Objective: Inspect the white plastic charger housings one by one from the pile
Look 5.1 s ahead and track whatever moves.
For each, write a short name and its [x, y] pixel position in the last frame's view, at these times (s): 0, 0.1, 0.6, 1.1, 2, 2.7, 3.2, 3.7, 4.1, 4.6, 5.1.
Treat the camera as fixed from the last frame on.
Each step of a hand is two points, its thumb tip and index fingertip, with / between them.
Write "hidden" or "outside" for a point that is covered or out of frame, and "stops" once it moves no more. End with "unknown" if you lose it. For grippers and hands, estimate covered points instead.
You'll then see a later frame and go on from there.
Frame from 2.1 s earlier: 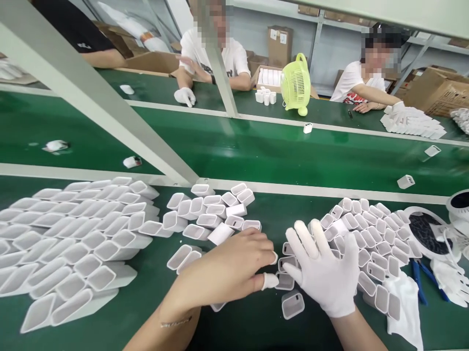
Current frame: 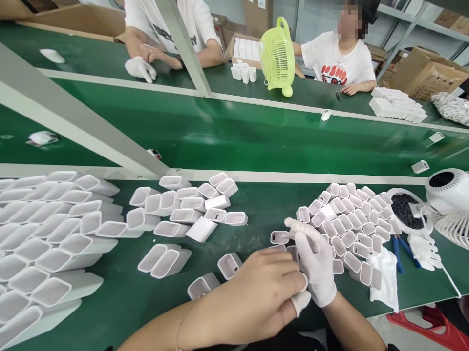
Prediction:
white charger housing: [228, 187] [228, 187] [228, 187] [229, 187] [89, 282] [68, 258] [56, 244] [170, 254] [188, 250] [189, 256] [199, 257]
charger circuit board module: [154, 154] [154, 154] [154, 154] [154, 154] [154, 154] [221, 162] [219, 151] hidden hidden hidden hidden
left hand: [302, 288]/[290, 303] [294, 280]/[282, 296] [210, 196]/[215, 192] [217, 196]/[228, 199] [94, 288]/[132, 248] unknown
right hand: [295, 234]/[287, 224] [298, 233]/[288, 224] [292, 240]/[279, 235] [287, 241]/[277, 233] [226, 204]/[226, 196] [222, 161]/[225, 156] [230, 152]/[232, 145] [203, 283]/[152, 279] [205, 284]/[206, 267] unknown

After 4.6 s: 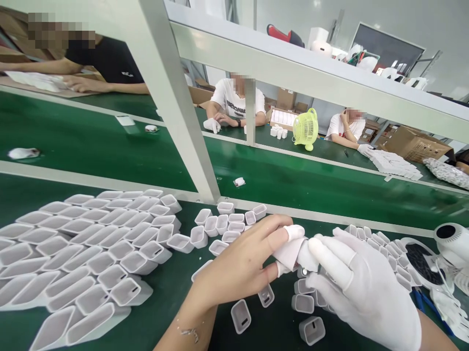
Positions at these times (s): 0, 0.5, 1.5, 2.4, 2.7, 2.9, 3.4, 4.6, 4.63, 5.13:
white charger housing: [291, 251] [298, 253] [302, 248] [303, 246] [303, 239] [304, 242] [304, 248] [292, 206] [290, 204] [285, 198]
charger circuit board module: [308, 256] [314, 263] [322, 256] [319, 252] [320, 241] [321, 244] [318, 252] hidden hidden hidden
charger circuit board module: [239, 181] [239, 181] [239, 181] [239, 181] [239, 181] [239, 181] [239, 181] [322, 195] [323, 197] [326, 200]
left hand: [279, 250]/[299, 243] [288, 252]/[306, 243] [292, 250]/[312, 235] [295, 251]/[313, 234] [301, 248]/[314, 226] [308, 254]/[318, 224] [308, 262]/[321, 230] [284, 196]/[288, 191] [278, 187]/[288, 190] [285, 185]/[288, 183]
right hand: [321, 273]/[311, 254] [323, 274]/[319, 263] [332, 263]/[323, 259] [312, 263]/[313, 237] [314, 259]/[315, 226] [314, 258]/[323, 230] [319, 269]/[328, 245] [317, 190]/[315, 187] [317, 190]/[317, 186] [323, 197]/[324, 196]

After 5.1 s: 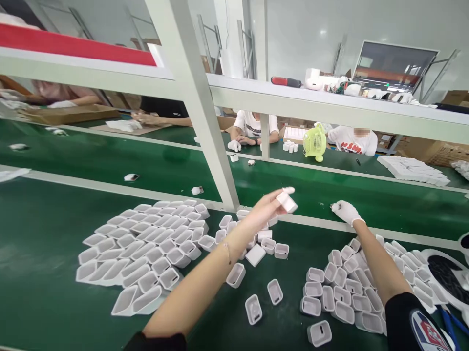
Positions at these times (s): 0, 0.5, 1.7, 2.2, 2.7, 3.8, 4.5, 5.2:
white charger housing: [287, 202] [307, 195] [309, 208] stops
white charger housing: [272, 217] [272, 217] [272, 217] [293, 220] [321, 252] [314, 252] [322, 252] [280, 216]
charger circuit board module: [335, 207] [360, 235] [386, 283] [356, 263] [351, 255] [325, 262] [324, 263] hidden
left hand: [289, 192]/[293, 190] [305, 181]/[311, 192] [293, 206]/[294, 197] [289, 228]/[291, 218] [328, 282]/[311, 253] [313, 267]/[315, 261] unknown
right hand: [332, 204]/[333, 203] [359, 230]/[354, 225] [393, 293]/[396, 271] [357, 266]/[356, 254] [361, 247]/[337, 237] [329, 284]/[324, 258] [316, 261]/[314, 238] [316, 208]/[317, 204]

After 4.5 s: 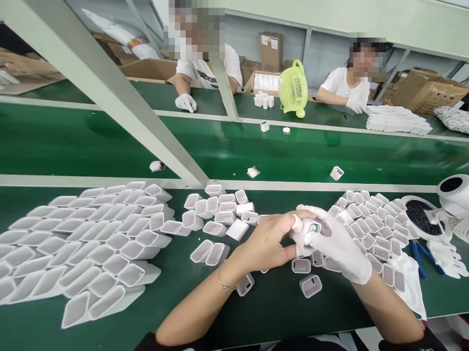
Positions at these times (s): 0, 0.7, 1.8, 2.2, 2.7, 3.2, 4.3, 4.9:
white charger housing: [306, 237] [236, 196] [263, 164] [282, 168] stops
white charger housing: [265, 221] [265, 221] [265, 221] [266, 220] [286, 216] [293, 256] [288, 236] [292, 233]
charger circuit board module: [253, 172] [253, 172] [308, 178] [338, 196] [385, 184] [328, 272] [304, 242] [303, 233]
right hand: [301, 236]/[299, 209] [300, 173]/[300, 168] [308, 171]/[308, 171] [347, 194]/[337, 186] [361, 181]/[356, 162] [330, 278]/[338, 251] [316, 249]/[309, 237] [297, 239]/[299, 206]

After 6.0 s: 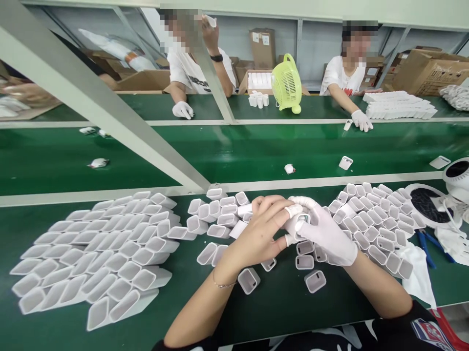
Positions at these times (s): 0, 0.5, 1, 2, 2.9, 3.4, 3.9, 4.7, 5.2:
white charger housing: [298, 225] [286, 211] [263, 186] [267, 170] stops
white charger housing: hidden hidden hidden [251, 219] [281, 215] [286, 227] [289, 226] [294, 227] [289, 225]
charger circuit board module: [289, 169] [289, 169] [297, 182] [304, 195] [318, 198] [301, 236] [301, 237] [297, 230] [290, 225]
left hand: [293, 228]/[305, 208] [292, 219]/[291, 199] [254, 171]/[269, 187] [238, 220]/[253, 212] [293, 233]/[275, 210] [293, 229]/[289, 215] [292, 227]/[289, 216] [304, 234]/[301, 211] [306, 231]/[298, 206]
right hand: [288, 225]/[287, 203] [293, 194]/[281, 193] unknown

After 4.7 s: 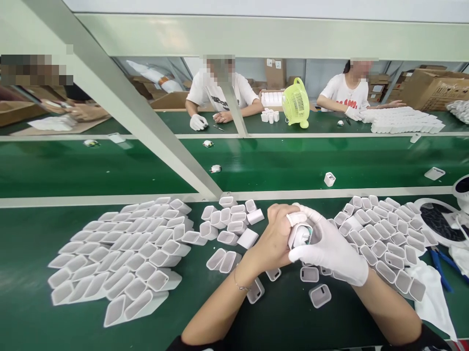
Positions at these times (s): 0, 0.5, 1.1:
charger circuit board module: [303, 237] [297, 233] [310, 247]
right hand: [281, 257]/[282, 210] [293, 241]/[289, 216] [311, 260]/[321, 231]

